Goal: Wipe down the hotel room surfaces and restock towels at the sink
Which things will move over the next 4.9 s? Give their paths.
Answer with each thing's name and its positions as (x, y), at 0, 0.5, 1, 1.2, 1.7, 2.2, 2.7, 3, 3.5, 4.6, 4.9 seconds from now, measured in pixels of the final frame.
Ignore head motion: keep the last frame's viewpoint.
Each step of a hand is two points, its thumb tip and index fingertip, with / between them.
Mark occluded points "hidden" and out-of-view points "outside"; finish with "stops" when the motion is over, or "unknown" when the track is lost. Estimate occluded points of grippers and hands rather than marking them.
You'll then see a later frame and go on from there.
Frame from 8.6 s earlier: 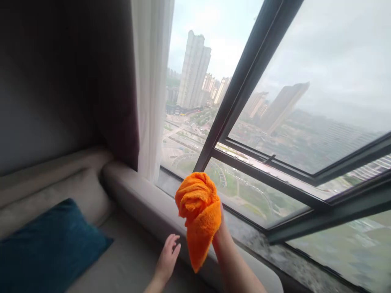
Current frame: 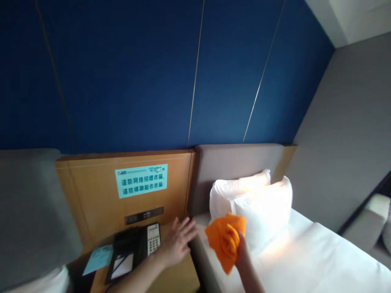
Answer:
orange cleaning cloth: (226, 237) (209, 181) (201, 151) (164, 156) (82, 161) (157, 257) (178, 256) (177, 250) (194, 273) hidden hidden
black and silver telephone: (148, 242) (148, 242) (148, 242) (148, 242) (148, 242) (148, 242) (150, 242) (151, 241) (168, 251) (171, 241) (172, 238)

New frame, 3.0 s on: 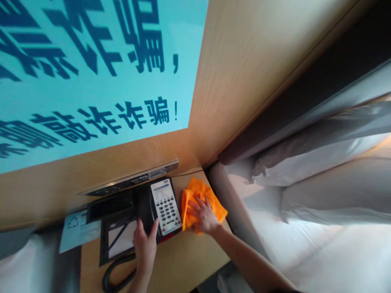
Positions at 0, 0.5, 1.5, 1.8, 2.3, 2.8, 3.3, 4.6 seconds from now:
orange cleaning cloth: (200, 204) (224, 228) hidden hidden hidden (229, 257) (160, 199) (98, 254)
black and silver telephone: (159, 209) (191, 221) (196, 213) (198, 211) (200, 200) (203, 191) stops
black notepad holder with pen: (118, 231) (118, 231) (118, 231) (118, 231) (118, 231) (118, 231) (115, 245) (139, 220)
light blue recycling card: (78, 230) (78, 230) (78, 230) (78, 230) (78, 230) (78, 230) (78, 230) (43, 261)
left hand: (155, 218)/(144, 214) (183, 223)/(167, 215) unknown
right hand: (194, 226)/(186, 212) (224, 243)/(214, 230) unknown

